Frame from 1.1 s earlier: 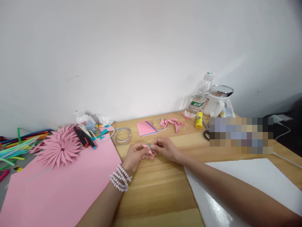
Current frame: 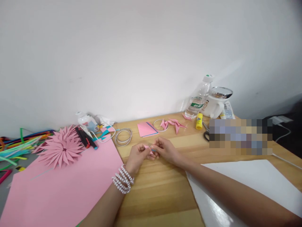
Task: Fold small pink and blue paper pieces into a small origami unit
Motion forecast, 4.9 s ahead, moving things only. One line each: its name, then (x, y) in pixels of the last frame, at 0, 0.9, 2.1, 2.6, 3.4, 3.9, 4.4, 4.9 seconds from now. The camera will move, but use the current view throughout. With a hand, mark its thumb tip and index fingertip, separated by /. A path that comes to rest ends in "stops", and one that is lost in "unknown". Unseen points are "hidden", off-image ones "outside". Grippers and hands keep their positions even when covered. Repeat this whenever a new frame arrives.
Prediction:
left hand: (155, 148)/(153, 152) (151, 149)/(147, 152) (153, 155)/(151, 158) (155, 158)/(154, 157) (154, 149)/(152, 150) (154, 149)/(150, 146) stops
right hand: (151, 146)/(154, 148) (152, 152)/(147, 150) (151, 156)/(151, 157) (153, 153)/(155, 152) (153, 149)/(155, 148) (153, 150)/(155, 147) (153, 149)/(154, 149) (153, 149)/(155, 149)

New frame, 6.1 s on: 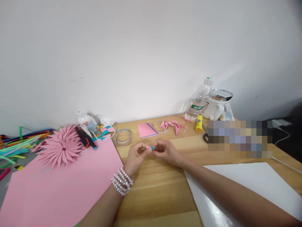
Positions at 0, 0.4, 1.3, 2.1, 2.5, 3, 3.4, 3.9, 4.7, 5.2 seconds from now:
left hand: (153, 151)/(151, 151) (152, 148)/(150, 151) (151, 145)/(151, 148) (151, 145)/(151, 149) (150, 145)/(150, 149) (149, 145)/(149, 146) (149, 143)/(151, 147) (150, 145)/(151, 148) (152, 148)/(150, 148) (152, 148)/(149, 145)
right hand: (151, 154)/(154, 152) (151, 153)/(152, 149) (151, 150)/(152, 149) (152, 149)/(151, 148) (152, 149)/(151, 147) (153, 148)/(150, 147) (153, 148)/(153, 147) (151, 149)/(152, 149) (151, 150)/(150, 146) (155, 148)/(149, 144)

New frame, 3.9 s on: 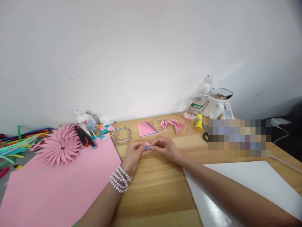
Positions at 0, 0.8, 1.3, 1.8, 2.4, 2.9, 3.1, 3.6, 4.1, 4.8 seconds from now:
small pink and blue origami piece: (148, 146) (152, 146) (151, 145) (152, 144) (152, 144) (151, 144) (150, 145) (151, 143) (153, 144) (154, 144)

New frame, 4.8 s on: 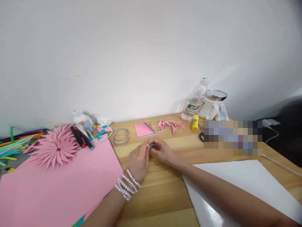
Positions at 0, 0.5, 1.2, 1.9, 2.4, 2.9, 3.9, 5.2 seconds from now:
left hand: (149, 150)/(150, 150) (149, 152)/(151, 154) (148, 147)/(145, 147) (149, 151)/(152, 152) (148, 150)/(150, 150) (148, 152)/(151, 153) (150, 153)/(147, 156) (150, 150)/(146, 145)

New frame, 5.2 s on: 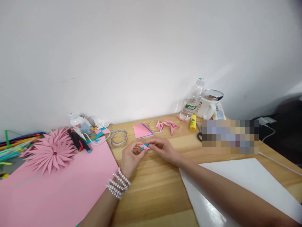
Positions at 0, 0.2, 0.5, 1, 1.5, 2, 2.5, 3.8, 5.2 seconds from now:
small pink and blue origami piece: (144, 147) (145, 149) (146, 150) (146, 151) (146, 151) (146, 150) (145, 149) (148, 151) (147, 153)
left hand: (149, 151)/(144, 147) (150, 152)/(146, 147) (150, 153)/(146, 149) (150, 153)/(146, 152) (149, 154)/(146, 151) (149, 154)/(145, 151) (149, 153)/(144, 151) (152, 156)/(149, 153) (148, 148)/(147, 152)
right hand: (149, 147)/(145, 147) (149, 148)/(147, 147) (148, 148)/(147, 148) (147, 149)/(148, 148) (147, 151)/(148, 149) (149, 150)/(147, 147) (150, 150)/(146, 145) (149, 152)/(150, 148) (148, 153)/(149, 150)

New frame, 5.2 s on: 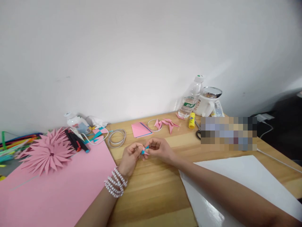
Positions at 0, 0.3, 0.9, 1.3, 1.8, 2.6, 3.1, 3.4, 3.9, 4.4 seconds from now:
small pink and blue origami piece: (144, 151) (144, 151) (146, 145) (144, 148) (142, 148) (141, 147) (143, 148) stops
left hand: (145, 147)/(145, 150) (144, 147)/(144, 150) (145, 150)/(145, 143) (144, 151)/(145, 147) (142, 150)/(144, 148) (144, 149)/(144, 143) (145, 150)/(144, 146) (147, 150)/(145, 146) (146, 151)/(144, 149) (144, 153)/(147, 149)

